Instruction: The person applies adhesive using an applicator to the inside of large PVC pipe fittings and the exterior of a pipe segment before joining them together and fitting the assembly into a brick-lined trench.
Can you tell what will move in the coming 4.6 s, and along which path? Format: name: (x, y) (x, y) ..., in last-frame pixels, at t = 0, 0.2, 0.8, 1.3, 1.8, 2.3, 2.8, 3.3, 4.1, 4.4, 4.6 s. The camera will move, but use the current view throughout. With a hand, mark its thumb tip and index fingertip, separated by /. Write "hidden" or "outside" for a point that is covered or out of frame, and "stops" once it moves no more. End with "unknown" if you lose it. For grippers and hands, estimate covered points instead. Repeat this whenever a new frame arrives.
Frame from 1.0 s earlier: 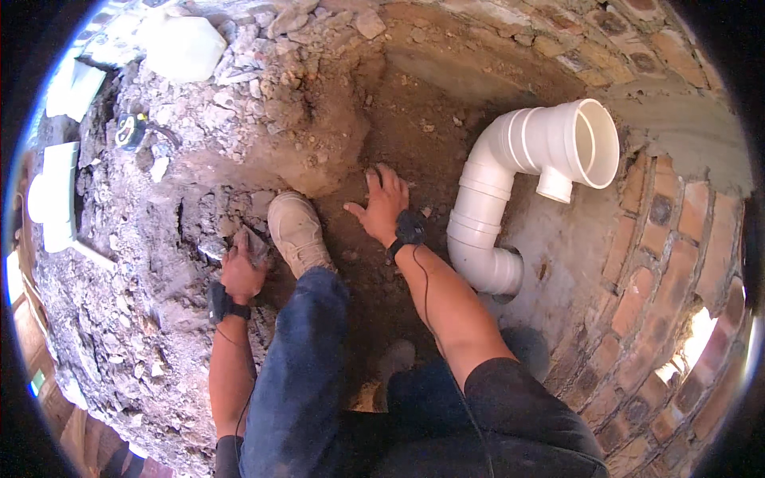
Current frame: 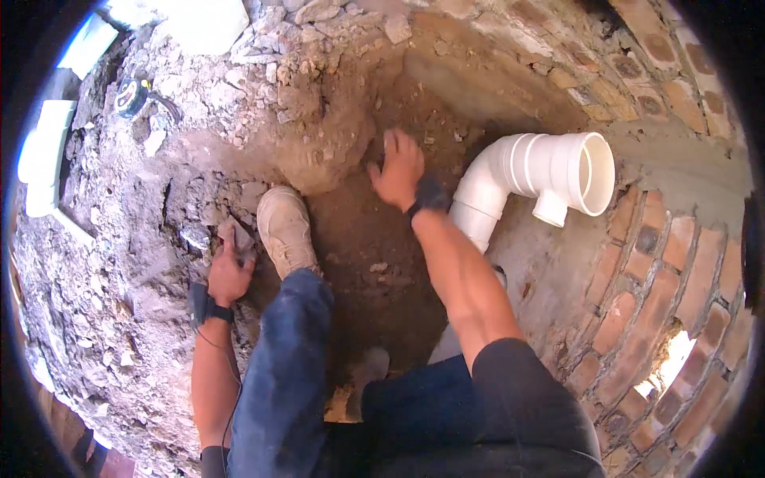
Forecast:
right hand: (369, 164)/(382, 131) (365, 190)/(367, 166) (404, 243)/(401, 230) (412, 268)/(400, 250) (407, 288)/(403, 278) (406, 266)/(407, 259) (370, 145)/(387, 111) (364, 190)/(373, 162) (397, 250)/(397, 230) (384, 278)/(379, 262) (392, 299)/(381, 292)

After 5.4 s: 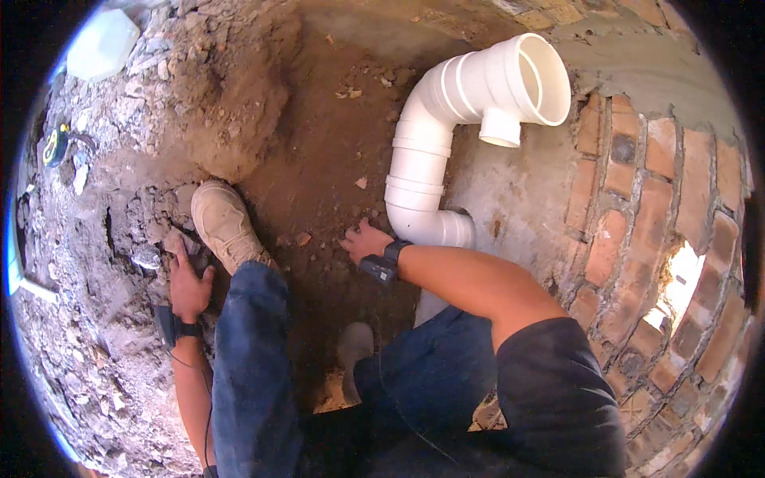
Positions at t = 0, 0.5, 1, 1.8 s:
small pale stone: (351, 231) (434, 237) (610, 257) (654, 383)
left hand: (205, 267)/(173, 233) (218, 265)/(185, 225) (192, 232)/(185, 215) (470, 48)/(432, 23)
right hand: (358, 255)/(354, 248) (370, 259)/(370, 257) (473, 235)/(473, 214) (530, 293)/(531, 277)

